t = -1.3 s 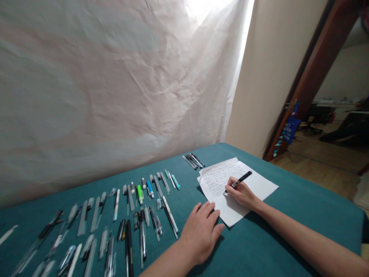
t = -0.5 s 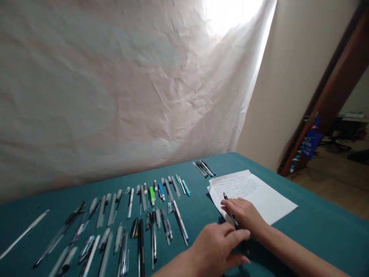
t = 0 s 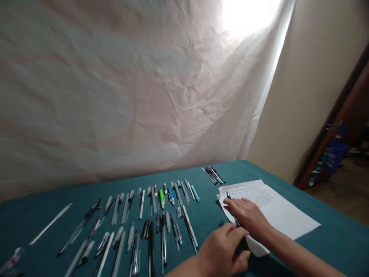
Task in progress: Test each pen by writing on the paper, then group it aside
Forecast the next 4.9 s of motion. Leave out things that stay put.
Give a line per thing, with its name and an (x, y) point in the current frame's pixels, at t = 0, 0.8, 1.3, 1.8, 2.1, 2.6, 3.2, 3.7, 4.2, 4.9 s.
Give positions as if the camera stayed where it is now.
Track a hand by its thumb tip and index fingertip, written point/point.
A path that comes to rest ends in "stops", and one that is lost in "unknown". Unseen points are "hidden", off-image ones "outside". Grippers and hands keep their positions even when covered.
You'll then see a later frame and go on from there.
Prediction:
black pen: (235, 217) (220, 206) (220, 172) (217, 174) (217, 174) (216, 175) (214, 175) stops
teal pen: (195, 193) (195, 193) (195, 193) (195, 193) (195, 193) (195, 193) (195, 193) (194, 190) (199, 192) (205, 202)
white pen refill: (191, 192) (191, 192) (191, 192) (191, 192) (191, 192) (191, 192) (191, 192) (191, 192) (194, 187) (202, 189)
left hand: (249, 260)/(250, 235) (238, 243)/(233, 213) (232, 249)/(234, 221) (232, 249)/(234, 224) (232, 250)/(236, 226) (231, 248)/(236, 227) (232, 248)/(238, 230) (226, 229)/(229, 219) (218, 215)/(220, 211) (210, 207)/(204, 197)
right hand: (227, 208)/(224, 204) (219, 197)/(220, 202) (219, 171)/(219, 173) (218, 173)/(219, 172) (217, 174)/(218, 173) unknown

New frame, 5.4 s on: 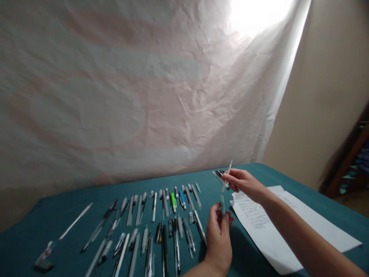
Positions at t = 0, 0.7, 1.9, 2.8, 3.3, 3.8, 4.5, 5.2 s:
teal pen: (223, 206) (222, 207) (222, 208) (226, 208) stops
white pen refill: (227, 176) (216, 190) (214, 190) (227, 194) hidden hidden hidden hidden
translucent teal pen grip section: (197, 187) (197, 187) (216, 167) (227, 173) (232, 182) (231, 188) stops
left hand: (227, 215)/(223, 206) (226, 216)/(223, 207) (227, 215)/(224, 207) (229, 216)/(228, 210) stops
right hand: (223, 176)/(224, 181) (219, 176)/(216, 187) (215, 173)/(215, 176) (227, 179)/(229, 180) (231, 187)/(229, 184) (229, 195)/(230, 196) (229, 184)/(226, 185) (230, 186)/(228, 186)

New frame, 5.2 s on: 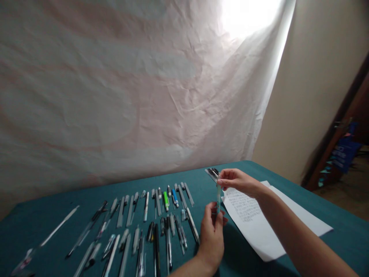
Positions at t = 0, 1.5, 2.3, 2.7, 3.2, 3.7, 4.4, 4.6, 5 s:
teal pen: (219, 205) (218, 204) (218, 204) (219, 203) (216, 199) (223, 205) (225, 208) (224, 206) (224, 199)
translucent teal pen grip section: (219, 186) (216, 185) (217, 187) (218, 188) (212, 180) (213, 183) (211, 184) (212, 184) (219, 186)
left hand: (221, 212)/(219, 205) (222, 212)/(219, 205) (224, 212)/(221, 209) (225, 213)/(222, 210) (224, 212)/(217, 206) (233, 221)/(220, 203) (232, 221)/(228, 208) (230, 220)/(228, 209) (231, 220)/(223, 202)
right hand: (220, 183)/(218, 183) (218, 176)/(215, 181) (216, 180)/(215, 183) (217, 181)/(211, 184) (214, 180)/(210, 174) (219, 190)/(210, 193) (222, 193)/(211, 196) (223, 194)/(212, 196) (226, 190)/(215, 187)

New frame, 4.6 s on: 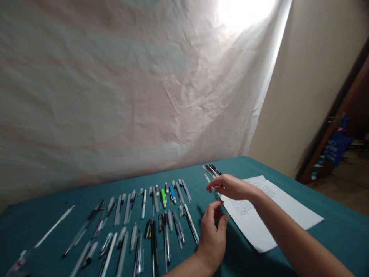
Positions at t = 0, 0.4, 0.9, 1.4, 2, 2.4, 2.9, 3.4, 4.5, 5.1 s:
teal pen: (220, 202) (221, 194) (228, 184) (213, 188) (233, 183) (252, 199) (256, 201) stops
translucent teal pen grip section: (208, 180) (216, 182) hidden hidden (221, 183) (237, 207) (240, 208) (240, 210) stops
sheets of paper with handwriting: (267, 210) (267, 210) (267, 210) (250, 211) stops
left hand: (226, 215)/(224, 204) (227, 215)/(220, 198) (231, 221)/(229, 210) (235, 235)/(238, 219) (246, 248)/(246, 230) (249, 255)/(246, 229) (248, 252)/(243, 228) stops
right hand: (219, 190)/(208, 192) (223, 186)/(212, 183) (228, 186)/(222, 183) (213, 190)/(207, 187) (224, 184)/(218, 183) (237, 201)/(236, 203) (240, 205)/(242, 209) (239, 207)/(244, 212) stops

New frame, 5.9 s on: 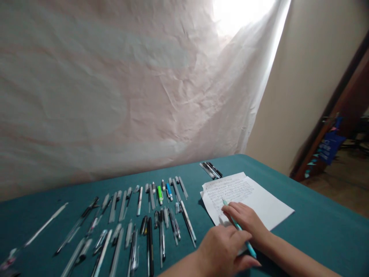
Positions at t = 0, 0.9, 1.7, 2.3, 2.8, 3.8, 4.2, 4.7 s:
teal pen: (240, 229) (229, 215) (219, 168) (219, 169) stops
translucent teal pen grip section: (226, 205) (220, 196) hidden hidden hidden hidden hidden hidden
frosted white pen barrel: hidden hidden hidden hidden (188, 223) (196, 205) (196, 202) (202, 208)
black ink refill: hidden hidden hidden hidden hidden (198, 217) (193, 208) (232, 162)
left hand: (263, 273)/(252, 240) (244, 248)/(240, 224) (238, 248)/(235, 222) (236, 241)/(235, 238) (174, 205)/(181, 211) (196, 229)/(194, 216) (198, 226)/(194, 213) (199, 227)/(203, 220)
right hand: (227, 216)/(222, 214) (226, 204)/(223, 201) (216, 168)/(217, 169) (204, 172)/(206, 176) (186, 225)/(187, 210) (196, 212)/(194, 212) (190, 212)/(192, 212) (226, 165)/(227, 166)

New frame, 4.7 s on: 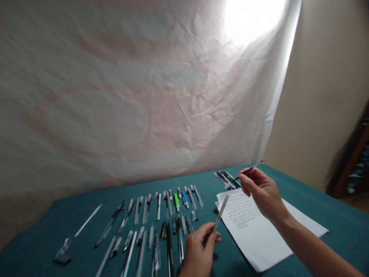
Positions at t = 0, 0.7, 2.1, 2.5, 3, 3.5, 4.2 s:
frosted white pen barrel: (219, 216) (221, 214) (225, 228) (223, 225) (221, 223) (218, 220) (218, 218)
left hand: (217, 234)/(220, 228) (218, 233)/(219, 226) (223, 247)/(226, 245) (222, 243)/(225, 242) (222, 242)/(224, 241) (222, 239)/(223, 238) (220, 239)/(223, 239)
right hand: (241, 174)/(241, 176) (238, 177)/(237, 179) (203, 228)/(192, 217) (205, 230)/(194, 219) (205, 229)/(203, 231) (212, 228)/(211, 230) (222, 189)/(219, 182)

